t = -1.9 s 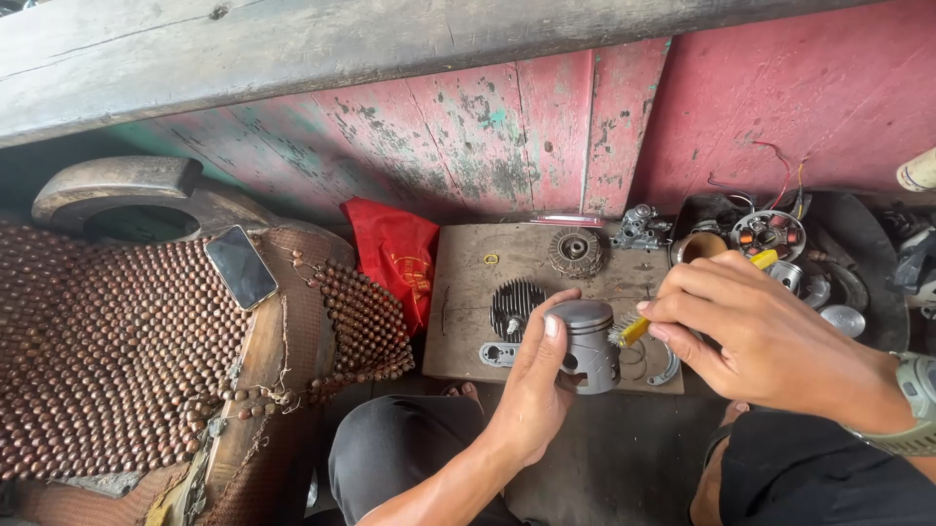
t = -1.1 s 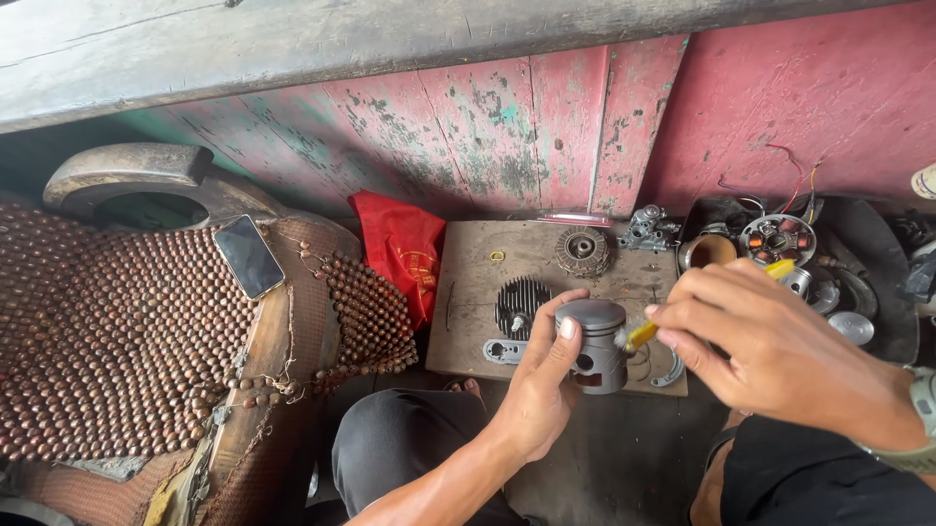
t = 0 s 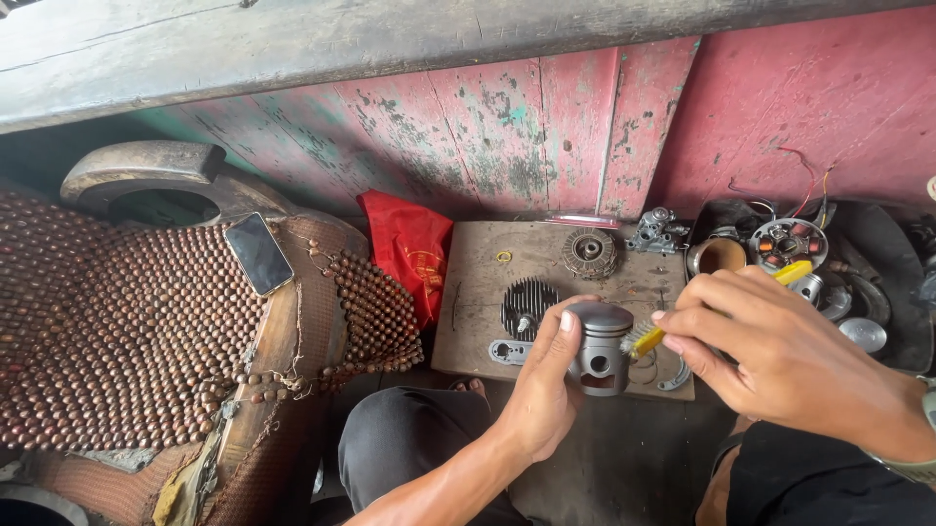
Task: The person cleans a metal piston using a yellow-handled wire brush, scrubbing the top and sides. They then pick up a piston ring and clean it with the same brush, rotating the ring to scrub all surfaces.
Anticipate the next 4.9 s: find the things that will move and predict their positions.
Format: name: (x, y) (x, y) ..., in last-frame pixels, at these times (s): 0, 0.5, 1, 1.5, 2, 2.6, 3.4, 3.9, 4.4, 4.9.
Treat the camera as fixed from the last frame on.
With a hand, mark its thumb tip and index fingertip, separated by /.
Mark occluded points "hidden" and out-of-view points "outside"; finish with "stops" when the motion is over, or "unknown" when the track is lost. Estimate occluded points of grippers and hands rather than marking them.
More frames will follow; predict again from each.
yellow-handled wire brush: (718, 307) (712, 320) (703, 333) (717, 310) (716, 308) (702, 322) (711, 313) (720, 304) (704, 319) (702, 327)
right hand: (669, 343)/(661, 334) (659, 358)/(655, 346) (653, 374)/(643, 358) (664, 343)/(654, 331) (664, 341)/(656, 330) (650, 360)/(651, 348) (663, 346)/(663, 336) (671, 328)/(684, 326) (662, 338)/(660, 333) (656, 346)/(657, 340)

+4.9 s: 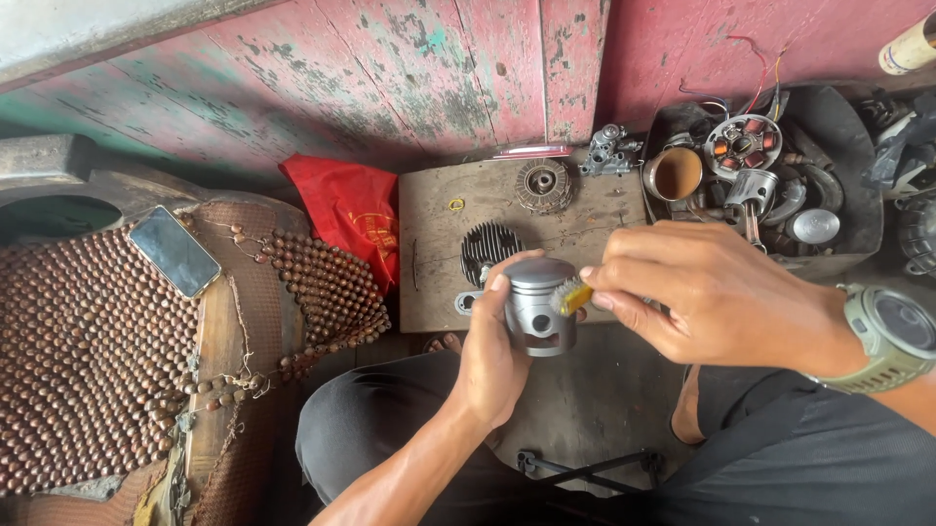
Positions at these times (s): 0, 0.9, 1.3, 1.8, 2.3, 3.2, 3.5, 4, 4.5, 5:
silver metal piston: (541, 307) (528, 306) (530, 310) (535, 309) (531, 312) (528, 314) (521, 306) (530, 304) (544, 304) (548, 305)
yellow-handled wire brush: (646, 269) (657, 257) (653, 268) (644, 274) (647, 272) (653, 245) (658, 231) (657, 225) (658, 224) (656, 233)
left hand: (501, 277)/(541, 257) (486, 276)/(534, 254) (488, 279)/(538, 259) (497, 277)/(537, 257) (490, 277)/(542, 262) (468, 273)/(543, 260) (462, 271)/(535, 249) (477, 273)/(538, 242) (501, 280)/(538, 257) (502, 280)/(543, 251)
right hand: (601, 297)/(602, 290) (608, 281)/(621, 281) (601, 291)/(627, 296) (596, 298)/(613, 300) (598, 294)/(621, 299) (620, 263)/(625, 239) (627, 257)/(627, 224) (615, 255)/(610, 231) (601, 271)/(617, 262) (596, 275)/(613, 275)

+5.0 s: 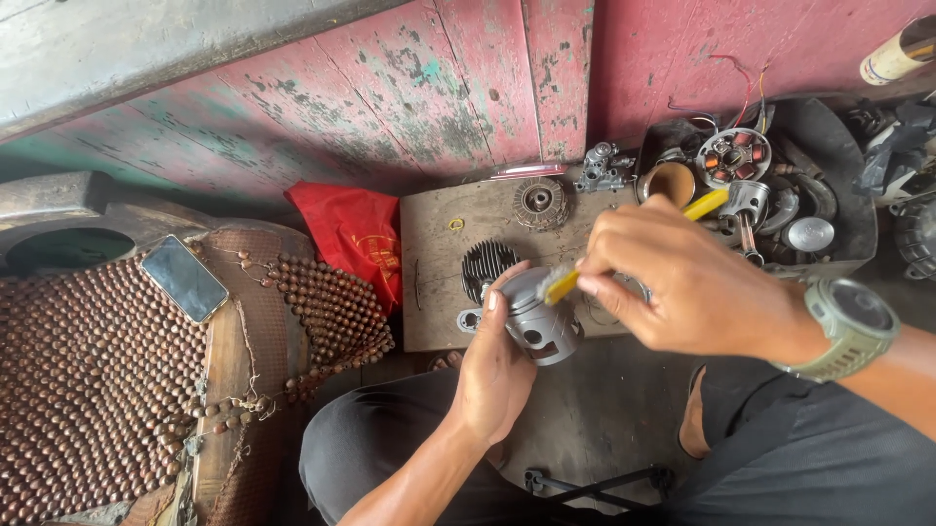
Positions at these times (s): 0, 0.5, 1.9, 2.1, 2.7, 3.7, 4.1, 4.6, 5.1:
yellow-handled wire brush: (636, 243) (628, 259) (636, 257) (648, 233) (630, 262) (676, 196) (665, 201) (651, 228) (634, 276)
left hand: (492, 293)/(533, 263) (497, 294)/(534, 265) (494, 295)/(527, 264) (485, 293)/(527, 262) (489, 294)/(531, 264) (475, 296)/(531, 264) (511, 335)/(518, 265) (570, 340)/(524, 265) (562, 337)/(528, 266)
right hand: (581, 285)/(597, 284) (573, 302)/(596, 304) (575, 297)/(605, 301) (585, 277)/(614, 284) (568, 305)/(602, 312) (608, 229)/(629, 238) (613, 231)/(618, 228) (604, 271)/(614, 268) (586, 321)/(598, 323)

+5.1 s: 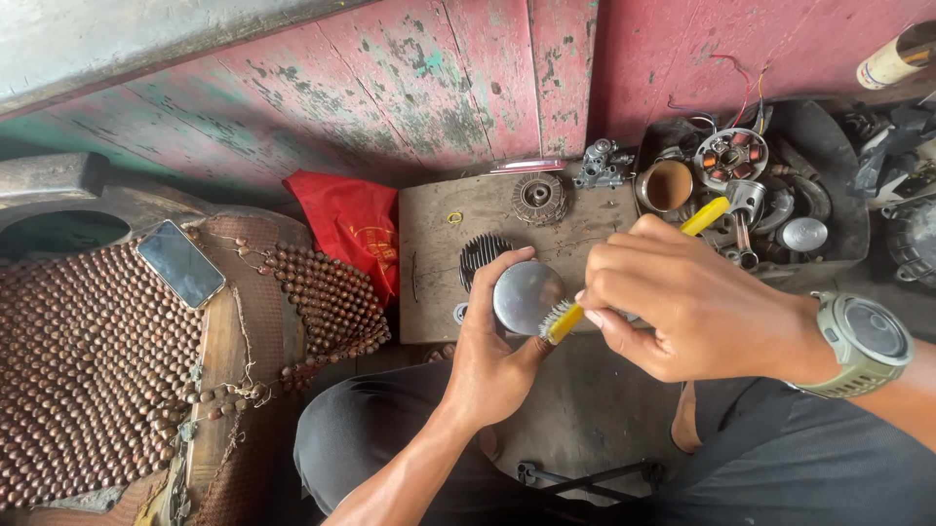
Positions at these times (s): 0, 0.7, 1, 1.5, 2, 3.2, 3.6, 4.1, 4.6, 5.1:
silver metal piston: (529, 301) (537, 308) (542, 313) (548, 317) (547, 318) (549, 320) (546, 319) (557, 324) (537, 316) (532, 313)
yellow-handled wire brush: (636, 266) (644, 276) (643, 293) (664, 254) (642, 292) (641, 300) (640, 296) (650, 267) (677, 245) (632, 256)
left hand: (563, 326)/(531, 255) (551, 339)/(540, 263) (542, 346)/(548, 269) (539, 349)/(545, 273) (550, 341)/(554, 274) (535, 348)/(565, 283) (526, 349)/(561, 279) (543, 349)/(561, 275) (575, 338)/(525, 272) (557, 326)/(527, 269)
right hand: (588, 310)/(599, 312) (585, 305)/(613, 312) (581, 321)/(610, 331) (593, 275)/(625, 290) (575, 316)/(601, 329) (574, 328)/(606, 337) (573, 321)/(605, 330) (594, 307)/(606, 296) (611, 278)/(622, 276) (578, 301)/(591, 307)

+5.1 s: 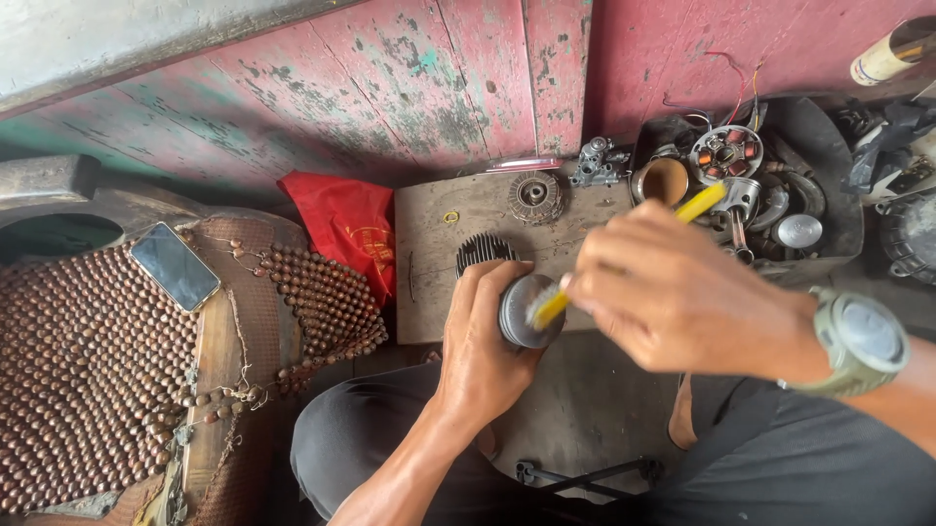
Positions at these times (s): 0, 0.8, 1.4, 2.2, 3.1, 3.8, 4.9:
yellow-handled wire brush: (629, 253) (618, 280) (648, 241) (650, 245) (617, 287) (628, 266) (629, 257)
right hand: (575, 299)/(589, 304) (567, 327)/(567, 327) (587, 282)/(598, 294) (584, 282)/(602, 293) (567, 334)/(570, 334) (568, 307)/(588, 319) (566, 299)/(586, 310)

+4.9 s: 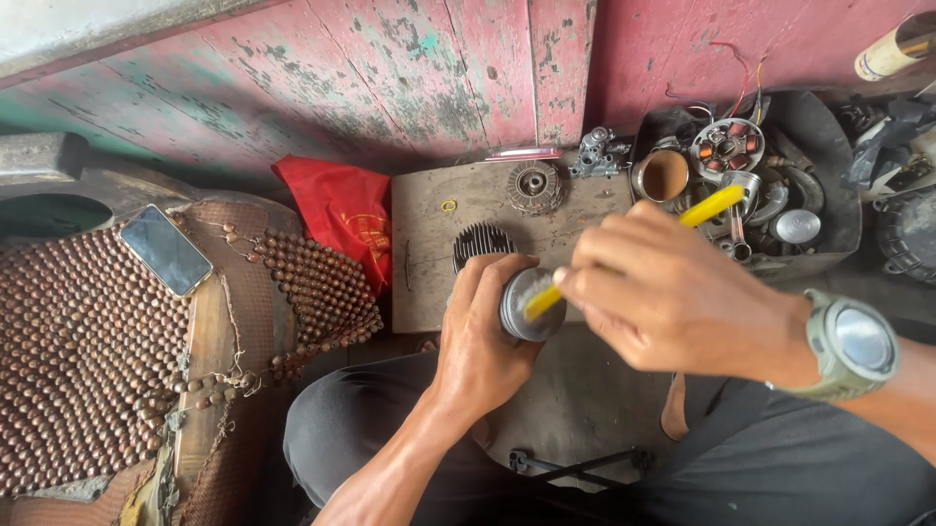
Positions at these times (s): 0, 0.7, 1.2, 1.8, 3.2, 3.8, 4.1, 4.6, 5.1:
silver metal piston: (531, 304) (529, 303) (486, 284) (524, 291) (521, 295) (527, 300) (521, 287) (526, 290) (524, 300)
yellow-handled wire brush: (633, 248) (630, 243) (676, 172) (642, 209) (612, 268) (617, 267) (651, 203) (646, 235) (653, 245)
left hand: (548, 320)/(528, 259) (541, 318)/(526, 260) (540, 300)/(476, 240) (550, 316)/(519, 249) (541, 320)/(522, 250) (546, 318)/(526, 254) (549, 320)/(504, 247) (561, 326)/(514, 255) (560, 346)/(515, 263)
right hand: (568, 290)/(588, 301) (568, 275)/(586, 291) (621, 189)/(617, 186) (578, 234)/(583, 227) (550, 297)/(559, 299) (556, 303)/(568, 302) (600, 223)/(597, 221) (578, 270)/(603, 281) (595, 283)/(612, 294)

